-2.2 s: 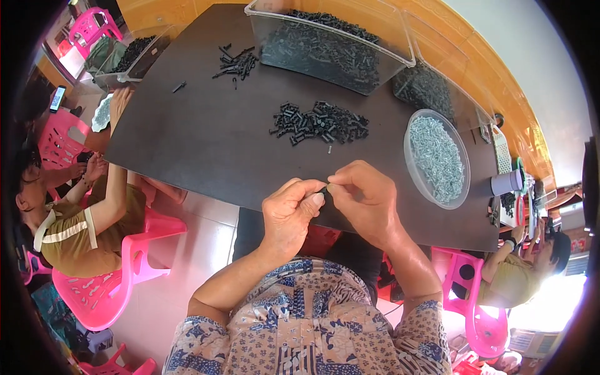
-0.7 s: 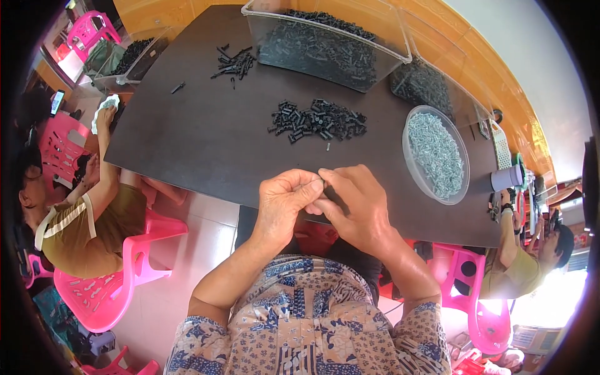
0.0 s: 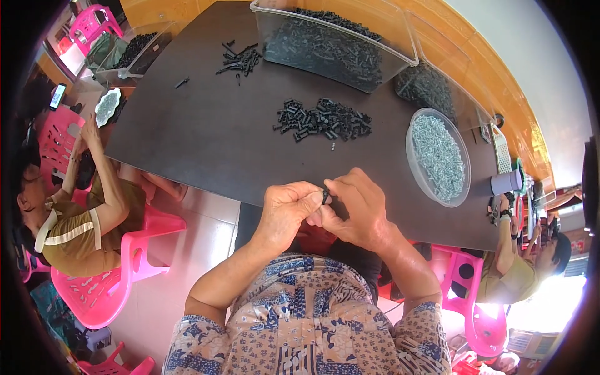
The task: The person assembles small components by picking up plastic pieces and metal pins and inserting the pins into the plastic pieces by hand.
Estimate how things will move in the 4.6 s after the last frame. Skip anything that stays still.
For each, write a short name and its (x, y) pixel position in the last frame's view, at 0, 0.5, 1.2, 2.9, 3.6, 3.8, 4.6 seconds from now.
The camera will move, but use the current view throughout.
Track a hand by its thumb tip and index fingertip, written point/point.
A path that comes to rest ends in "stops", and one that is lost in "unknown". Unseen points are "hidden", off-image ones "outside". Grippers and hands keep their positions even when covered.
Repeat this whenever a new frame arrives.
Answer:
left hand: (319, 193)/(327, 199) (321, 194)/(328, 201) (317, 200)/(326, 208) (287, 146)/(290, 132) (315, 127)/(310, 119) (312, 127)/(306, 122) (311, 158)/(311, 151)
right hand: (323, 204)/(331, 184) (324, 208)/(332, 183) (323, 205)/(330, 189) (454, 80)/(459, 83) (372, 138)/(374, 133) (364, 144)/(366, 139) (334, 157)/(340, 154)

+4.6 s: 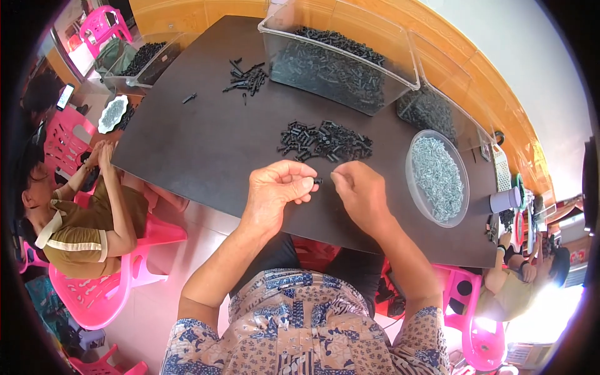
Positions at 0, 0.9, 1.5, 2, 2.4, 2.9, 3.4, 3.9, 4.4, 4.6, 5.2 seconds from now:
small black plastic piece: (317, 181) (324, 191) (316, 197) (297, 191) (297, 191) (304, 193) (314, 202) (322, 208) (324, 215) (322, 210) (327, 208)
thin black plastic pin: hidden hidden hidden hidden hidden (316, 185) (323, 197) (326, 204) hidden hidden hidden
left hand: (312, 180)/(313, 173) (316, 191)/(321, 185) (315, 201)/(315, 193) (297, 198)/(295, 188) (295, 198)/(295, 188) (304, 199)/(303, 190) (316, 209)/(318, 196) (321, 214)/(321, 205) (322, 218)/(323, 211) (321, 214)/(322, 206) (322, 209)/(325, 207)
right hand: (335, 179)/(341, 176) (337, 197)/(332, 186) (328, 197)/(323, 190) (309, 169)/(310, 162) (300, 165)/(299, 159) (324, 189)/(325, 179) (332, 202)/(331, 191) (335, 210)/(331, 202) (333, 214)/(331, 211) (332, 213)/(327, 206) (323, 222)/(327, 194)

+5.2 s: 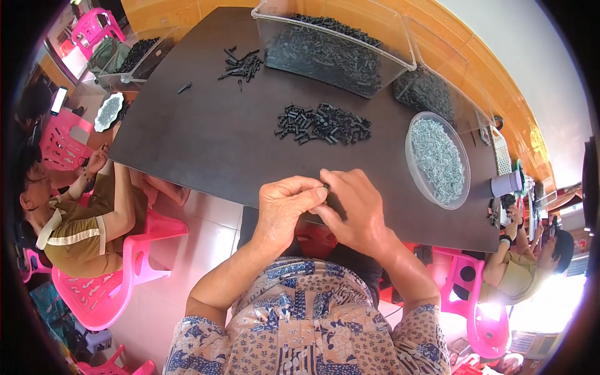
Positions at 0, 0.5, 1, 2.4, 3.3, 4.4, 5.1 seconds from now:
small black plastic piece: hidden hidden hidden hidden (358, 148) (334, 175) (327, 183)
left hand: (322, 190)/(325, 188) (318, 196)/(328, 198) (315, 199)/(322, 198) (324, 167)/(324, 155) (324, 171)/(324, 161) (329, 170)/(329, 168) (323, 180)/(325, 174)
right hand: (323, 204)/(327, 173) (329, 201)/(331, 181) (323, 202)/(324, 186) (369, 137)/(371, 129) (355, 157)/(359, 145) (345, 179)/(344, 170) (335, 187)/(336, 177)

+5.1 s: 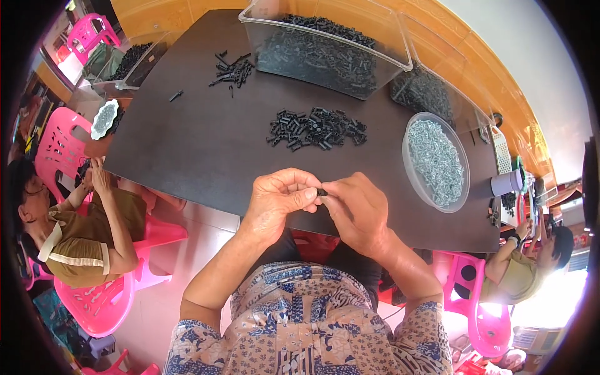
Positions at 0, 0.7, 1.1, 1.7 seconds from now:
left hand: (317, 189)/(318, 183) (317, 196)/(316, 179) (314, 200)/(307, 166) (311, 195)/(312, 187)

